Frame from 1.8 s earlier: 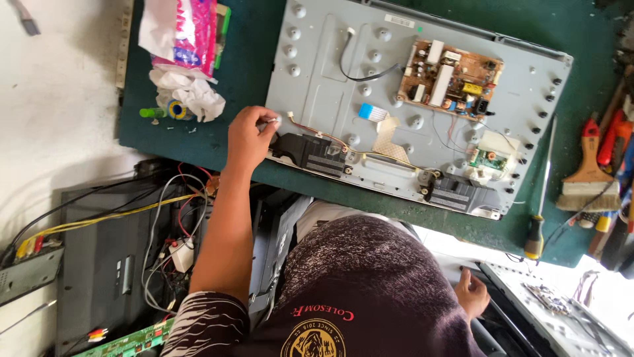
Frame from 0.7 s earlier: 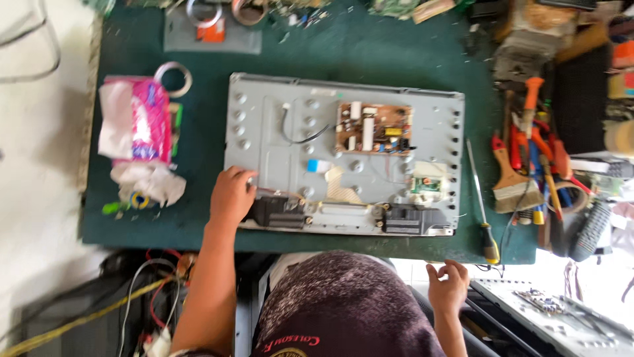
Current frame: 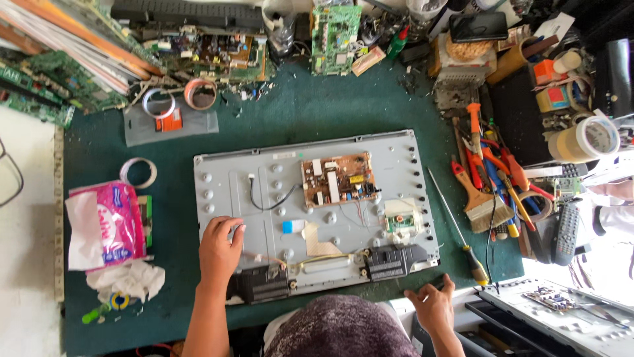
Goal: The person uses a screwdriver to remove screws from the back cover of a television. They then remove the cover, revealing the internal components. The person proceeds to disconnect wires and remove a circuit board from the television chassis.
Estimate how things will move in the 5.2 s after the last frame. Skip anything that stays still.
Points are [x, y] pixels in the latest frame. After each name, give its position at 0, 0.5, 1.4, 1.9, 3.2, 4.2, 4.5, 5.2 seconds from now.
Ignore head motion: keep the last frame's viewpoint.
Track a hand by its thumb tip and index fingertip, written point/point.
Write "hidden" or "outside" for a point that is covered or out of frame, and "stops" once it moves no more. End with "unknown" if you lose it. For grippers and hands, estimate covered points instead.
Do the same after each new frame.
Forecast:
green main circuit board: [334, 40] [334, 40] [313, 95] [254, 234] [299, 253] [179, 271] [178, 275] [141, 299]
black cable with white connectors: [266, 207] [266, 207] [266, 207] [266, 207] [266, 207] [266, 207] [266, 207] [311, 173]
left hand: [242, 232]/[242, 226] [311, 94]/[310, 86] [294, 107]/[294, 91] [223, 290]/[217, 286] [272, 307]/[268, 290] [140, 324]/[159, 322] [123, 322]/[142, 309] [95, 355]/[91, 323]
right hand: [407, 298]/[418, 308] [403, 300]/[418, 296] [399, 291]/[416, 284] [410, 312]/[417, 313] [345, 312]/[341, 300] [321, 249]/[323, 239] [287, 212]/[274, 197] [316, 161]/[309, 153]

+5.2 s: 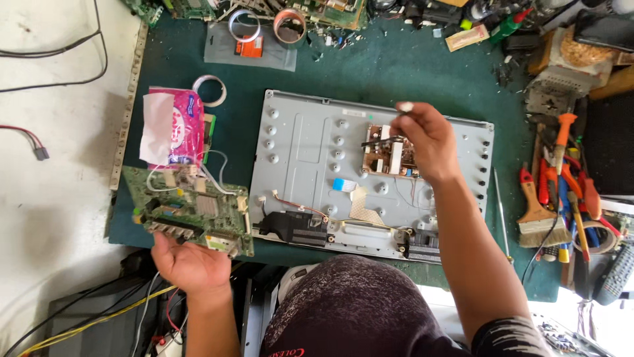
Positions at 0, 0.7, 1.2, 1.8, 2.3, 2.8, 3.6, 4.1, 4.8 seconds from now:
green main circuit board: [190, 210] [287, 226] [242, 220] [237, 242] [226, 201] [239, 191] [290, 164] [275, 166] [286, 177]
black cable with white connectors: [388, 137] [392, 166] [324, 172] [324, 172] [324, 172] [324, 172] [343, 128] [337, 132] [353, 131]
black cable with white connectors: hidden hidden hidden hidden [392, 49] [337, 166] [329, 123] [314, 131] [330, 131]
left hand: [159, 242]/[158, 214] [247, 242]/[260, 228] [245, 233]/[243, 248] [203, 270]/[209, 254] [199, 222]/[203, 194] [211, 225]/[215, 223] [274, 180]/[266, 184] [257, 182]/[252, 183] [263, 194]/[259, 189]
right hand: [404, 124]/[399, 114] [420, 168]/[422, 162] [363, 127]/[357, 122] [386, 30]/[380, 18] [399, 65]/[398, 63] [346, 177]/[338, 157] [346, 151]/[348, 141] [337, 147]/[336, 138] [346, 146]/[345, 141]

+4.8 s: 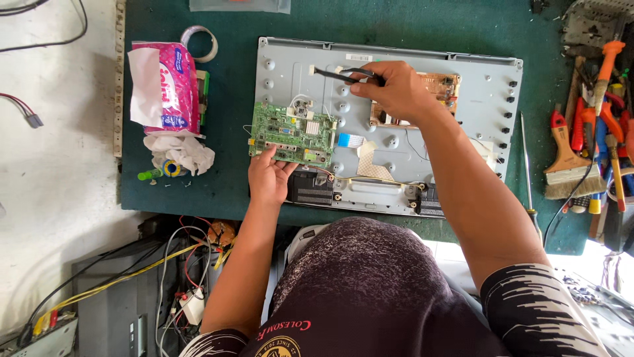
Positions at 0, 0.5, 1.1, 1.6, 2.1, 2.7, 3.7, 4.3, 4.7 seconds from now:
green main circuit board: [293, 135] [293, 137] [285, 129] [291, 132] [306, 125] stops
black cable with white connectors: [361, 71] [333, 107] [333, 107] [333, 107] [366, 99] [369, 100] [358, 94] outside hidden
black cable with white connectors: [335, 75] [346, 77] [480, 126] [449, 174] [455, 193] [467, 198] [465, 190] [471, 185] [447, 172]
left hand: [270, 153]/[266, 149] [276, 152]/[268, 158] [268, 146]/[253, 158] [248, 152]/[250, 165] [374, 110]/[365, 99] [370, 107]/[366, 112] [358, 100]/[354, 105] outside [447, 71]/[444, 78]
right hand: [354, 92]/[353, 86] [348, 90]/[344, 78] [484, 145]/[473, 141] [456, 196]/[447, 187] [460, 212]/[452, 206] [471, 220]/[464, 214] [465, 209]/[458, 203] [473, 208]/[466, 202] [450, 189]/[438, 189]

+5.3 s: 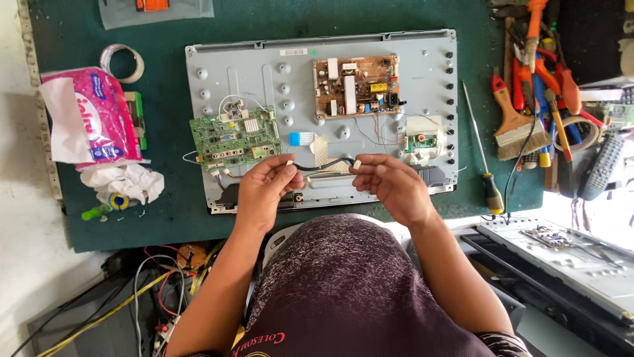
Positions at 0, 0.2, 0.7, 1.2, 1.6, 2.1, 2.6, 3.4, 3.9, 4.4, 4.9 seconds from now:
black cable with white connectors: [324, 166] [331, 172] [329, 175] [349, 171] [310, 100] [314, 100] [304, 105] [302, 96] [285, 106] [300, 106] [300, 106]
left hand: [294, 174]/[293, 161] [300, 179]/[299, 165] [299, 177]/[300, 164] [341, 165]/[342, 162] [314, 101]/[315, 110] [321, 102]/[317, 101] [308, 103]/[308, 106] [277, 113]/[274, 112] [285, 118]/[268, 105] [190, 172]/[186, 166] [209, 165]/[206, 161]
right hand: [380, 173]/[360, 161] [368, 179]/[365, 165] [357, 194]/[356, 178] [370, 183]/[371, 171] [466, 171]/[468, 165] [476, 158]/[480, 153] [449, 139]/[453, 130] [449, 134]/[457, 124] [296, 120]/[289, 108] [295, 157]/[290, 145] [284, 162]/[278, 150]

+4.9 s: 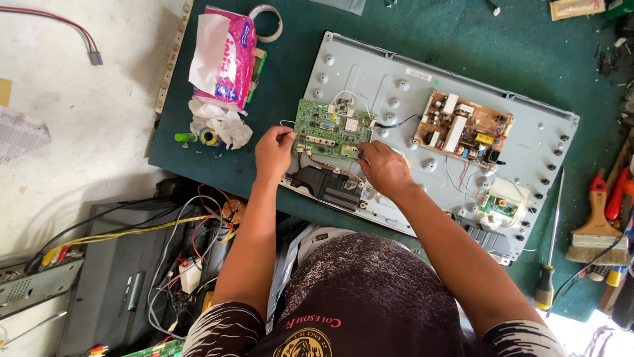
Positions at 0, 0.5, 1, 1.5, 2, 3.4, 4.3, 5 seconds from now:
green main circuit board: [334, 130] [334, 137] [342, 139] stops
left hand: [296, 139]/[294, 135] [297, 142]/[296, 135] [298, 145]/[299, 138] [299, 142]/[301, 136] [302, 145]/[303, 139] [287, 162]/[286, 155] [233, 149]/[234, 142] [350, 240]/[354, 224]
right hand: [359, 167]/[360, 153] [358, 174]/[359, 161] [378, 174]/[380, 158] [372, 176]/[370, 171] [369, 175]/[367, 169] [441, 171]/[446, 157] [512, 267]/[518, 263] [531, 282]/[548, 277]

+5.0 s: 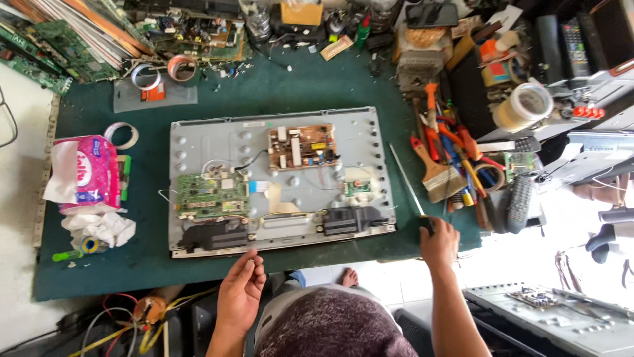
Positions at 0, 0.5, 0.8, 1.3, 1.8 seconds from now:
long screwdriver with black and yellow handle: [418, 206] [406, 265] [381, 294] [318, 263] [305, 215]
left hand: [252, 269]/[253, 254] [299, 279]/[302, 279] [286, 282]/[289, 281] [235, 255]/[242, 252] [232, 223]/[241, 228]
right hand: [421, 231]/[430, 221] [436, 291]/[434, 276] [419, 307]/[412, 290] [366, 271]/[359, 246] [319, 220]/[317, 218]

